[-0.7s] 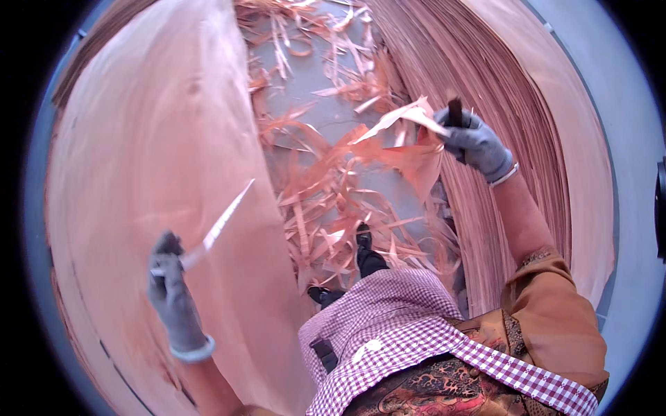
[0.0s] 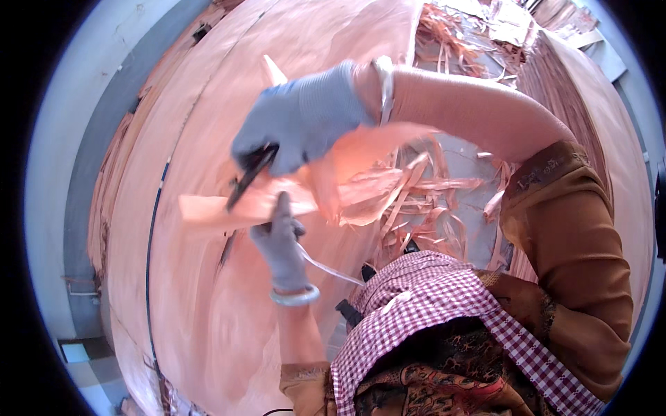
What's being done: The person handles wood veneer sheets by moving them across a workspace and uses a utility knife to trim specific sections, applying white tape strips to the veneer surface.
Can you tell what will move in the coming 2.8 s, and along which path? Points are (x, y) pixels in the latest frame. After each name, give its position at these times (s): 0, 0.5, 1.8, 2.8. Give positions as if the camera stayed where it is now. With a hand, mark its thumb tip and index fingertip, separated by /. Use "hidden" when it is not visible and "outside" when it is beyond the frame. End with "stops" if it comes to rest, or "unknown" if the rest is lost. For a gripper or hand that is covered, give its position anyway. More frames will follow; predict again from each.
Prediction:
bunch of thin veneer offcuts: (317, 185) (261, 211) (248, 223) (212, 228)
black utility knife: (251, 176) (408, 138) (318, 16) (261, 139)
white tape strip: (327, 268) (302, 288) (325, 291) (303, 305)
left hand: (280, 205)/(283, 209) (229, 251)/(229, 250) (236, 288)/(244, 294) (205, 306)/(208, 302)
right hand: (274, 178)/(248, 163) (420, 146)/(412, 145) outside/(327, 3) (271, 133)/(266, 131)

